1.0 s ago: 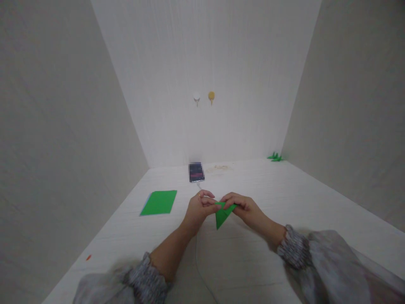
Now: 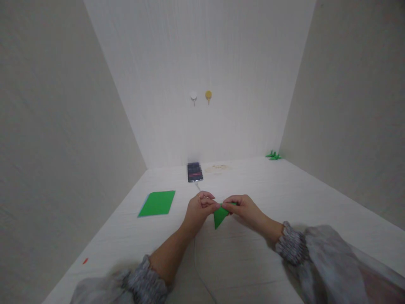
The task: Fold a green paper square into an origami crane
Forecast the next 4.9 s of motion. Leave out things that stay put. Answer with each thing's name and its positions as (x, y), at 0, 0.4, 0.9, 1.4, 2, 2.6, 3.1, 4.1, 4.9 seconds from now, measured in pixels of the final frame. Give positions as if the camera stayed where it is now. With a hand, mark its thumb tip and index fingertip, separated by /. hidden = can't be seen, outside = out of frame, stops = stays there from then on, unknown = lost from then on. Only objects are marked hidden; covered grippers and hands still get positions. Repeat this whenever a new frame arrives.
folded green origami paper: (221, 214) (219, 212) (218, 213) (217, 212) (217, 207) (217, 208) (218, 213) (211, 206) (223, 211)
left hand: (220, 205)/(213, 199) (218, 204)/(212, 200) (218, 204)/(211, 199) (217, 205)/(209, 199) (216, 202)/(208, 198) (216, 202)/(208, 197) (219, 204)/(210, 199) (210, 200)/(202, 196) (216, 202)/(208, 196)
right hand: (223, 205)/(222, 209) (224, 204)/(222, 207) (224, 202)/(224, 211) (224, 203)/(224, 208) (225, 200)/(223, 201) (226, 196)/(225, 201) (221, 204)/(221, 208) (229, 194)/(228, 199) (221, 203)/(224, 208)

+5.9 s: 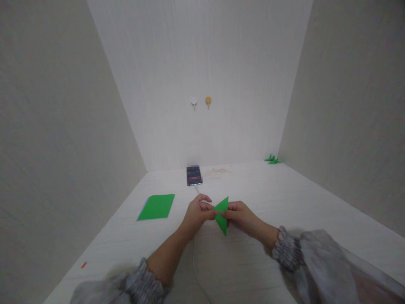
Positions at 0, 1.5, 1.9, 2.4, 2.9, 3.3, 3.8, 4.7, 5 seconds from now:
folded green origami paper: (222, 215) (221, 213) (222, 213) (223, 210) (224, 210) (224, 212) (227, 220) (221, 207) (223, 203)
left hand: (219, 212)/(210, 202) (218, 208)/(208, 202) (218, 209)/(207, 202) (216, 206)/(206, 198) (213, 203)/(203, 196) (216, 206)/(207, 196) (221, 215)/(212, 201) (214, 204)/(207, 201) (222, 205)/(216, 201)
right hand: (220, 214)/(218, 218) (223, 205)/(225, 217) (220, 210)/(223, 217) (222, 208)/(227, 215) (224, 207)/(227, 214) (223, 209)/(226, 216) (222, 211)/(222, 213) (223, 205)/(222, 211) (225, 210)/(229, 217)

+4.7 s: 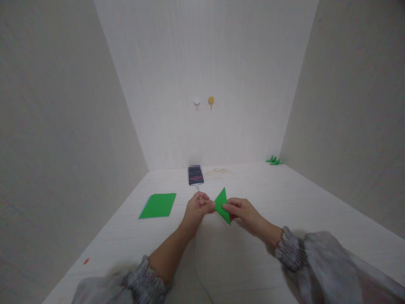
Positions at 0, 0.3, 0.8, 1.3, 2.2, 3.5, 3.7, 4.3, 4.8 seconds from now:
folded green origami paper: (223, 206) (225, 202) (224, 203) (224, 208) (231, 212) (230, 212) (231, 212) (230, 213) (225, 213)
left hand: (216, 203)/(208, 200) (224, 205)/(218, 200) (227, 206)/(220, 206) (223, 205)/(218, 207) (231, 217)/(230, 204) (224, 204)/(225, 206) (225, 203)/(225, 204) (223, 201)/(223, 205) (218, 201)/(220, 206)
right hand: (225, 204)/(224, 211) (227, 210)/(231, 217) (223, 215)/(218, 211) (222, 215)/(216, 208) (231, 212)/(223, 201) (229, 208)/(223, 206) (230, 208)/(224, 206) (228, 207)/(222, 209) (226, 200)/(222, 203)

